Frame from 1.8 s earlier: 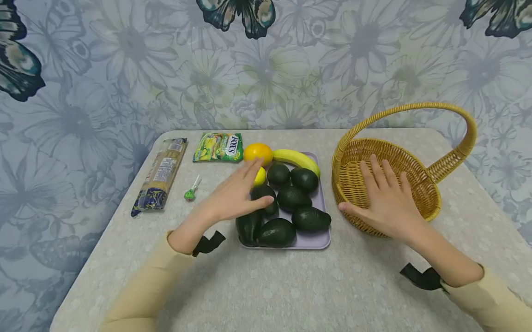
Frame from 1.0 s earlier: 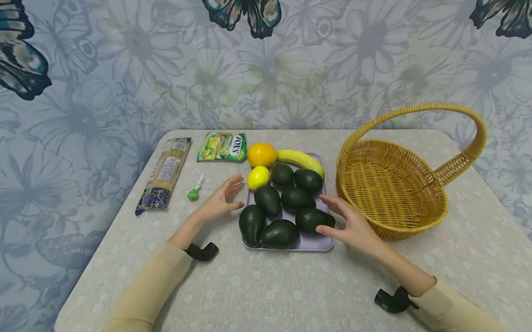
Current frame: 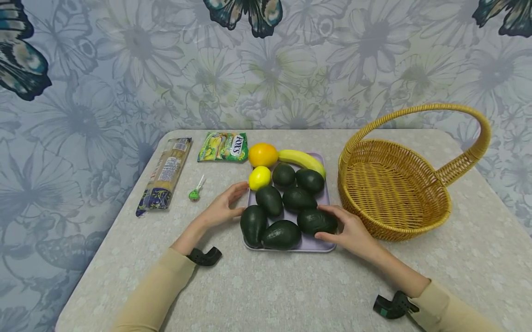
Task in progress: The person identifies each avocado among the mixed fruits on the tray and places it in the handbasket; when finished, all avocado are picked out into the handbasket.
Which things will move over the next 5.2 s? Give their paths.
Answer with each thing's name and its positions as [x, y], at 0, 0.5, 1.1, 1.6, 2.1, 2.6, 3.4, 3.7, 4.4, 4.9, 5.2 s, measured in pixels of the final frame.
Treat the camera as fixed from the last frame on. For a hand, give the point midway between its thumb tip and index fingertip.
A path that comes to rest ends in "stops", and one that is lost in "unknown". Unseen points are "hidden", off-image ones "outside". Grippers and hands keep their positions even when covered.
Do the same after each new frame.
dark green avocado: [317, 221] [318, 220] [365, 189] [380, 204] [382, 210] [383, 203] stops
dark green avocado: [282, 234] [282, 234] [282, 234] [282, 234] [282, 234] [282, 234] [282, 234] [281, 235] [285, 233] [357, 195] [390, 200]
right hand: [310, 222] [312, 220] [358, 190] [370, 201] [369, 207] [358, 197] [281, 228] [278, 232] [280, 230] [352, 195] [387, 198]

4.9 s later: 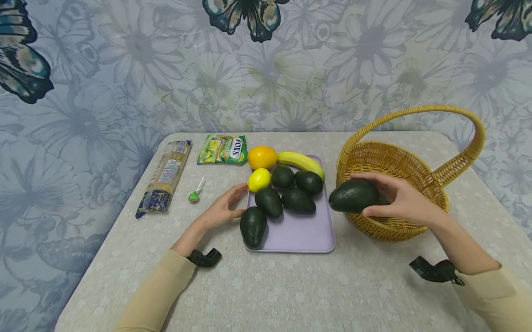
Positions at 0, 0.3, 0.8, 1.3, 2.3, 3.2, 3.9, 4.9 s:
dark green avocado: [355, 196] [388, 200] [388, 209] [379, 210] [380, 215] stops
dark green avocado: [298, 201] [298, 201] [298, 201] [298, 201] [298, 201] [296, 208] [311, 212] [414, 199]
right hand: [350, 195] [385, 199] [383, 207] [373, 210] [303, 190] [284, 207] [298, 211] [397, 197]

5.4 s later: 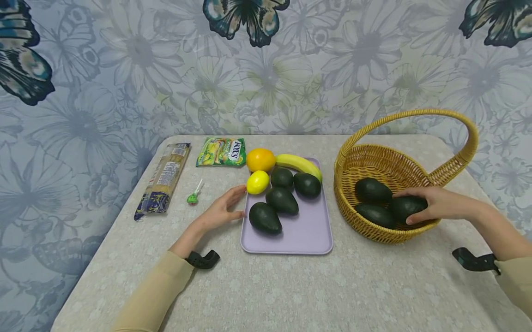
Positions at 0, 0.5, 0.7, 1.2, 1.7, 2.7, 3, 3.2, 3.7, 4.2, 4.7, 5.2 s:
dark green avocado: [264, 218] [264, 218] [264, 218] [264, 218] [263, 217] [257, 225] [257, 231] [266, 229] [343, 197] [365, 187] [362, 194] [362, 199]
right hand: [392, 208] [392, 207] [389, 200] [304, 199] [260, 213] [250, 224] [251, 229] [260, 226] [338, 196] [356, 185] [352, 191] [351, 197]

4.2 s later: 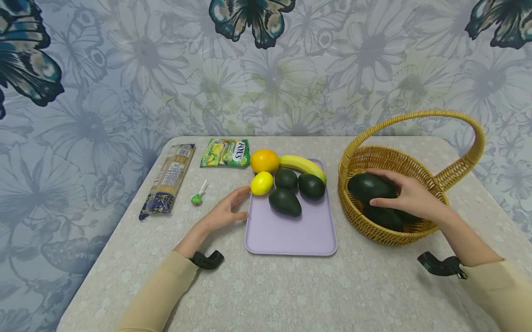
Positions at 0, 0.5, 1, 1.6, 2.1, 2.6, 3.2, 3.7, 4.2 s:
dark green avocado: [371, 189] [368, 196] [367, 200] stops
dark green avocado: [284, 202] [284, 202] [284, 202] [284, 202] [284, 202] [284, 202] [281, 207] [282, 204] [354, 175]
right hand: [361, 187] [356, 192] [355, 198] [356, 185] [292, 188] [279, 196] [272, 206] [274, 202] [348, 172]

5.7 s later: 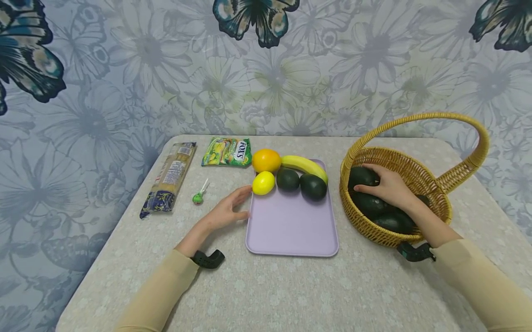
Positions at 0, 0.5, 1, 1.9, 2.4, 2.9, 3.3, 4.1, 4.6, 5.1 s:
dark green avocado: [313, 187] [313, 187] [313, 187] [313, 185] [311, 186] [309, 182] [325, 175] [425, 175] [417, 178] [414, 178]
right hand: [352, 176] [360, 168] [303, 181] [305, 179] [303, 182] [300, 176] [317, 173] [414, 169] [408, 171] [404, 172]

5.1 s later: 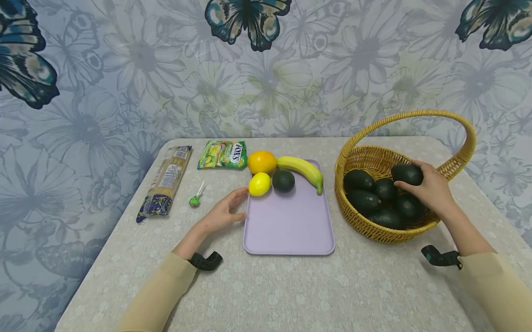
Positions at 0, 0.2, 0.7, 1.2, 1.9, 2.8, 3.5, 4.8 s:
dark green avocado: [283, 181] [283, 181] [283, 181] [283, 181] [283, 181] [282, 181] [282, 178] [280, 162]
right hand: [397, 169] [395, 171] [393, 178] [402, 158] [313, 138] [278, 162] [274, 171] [265, 155]

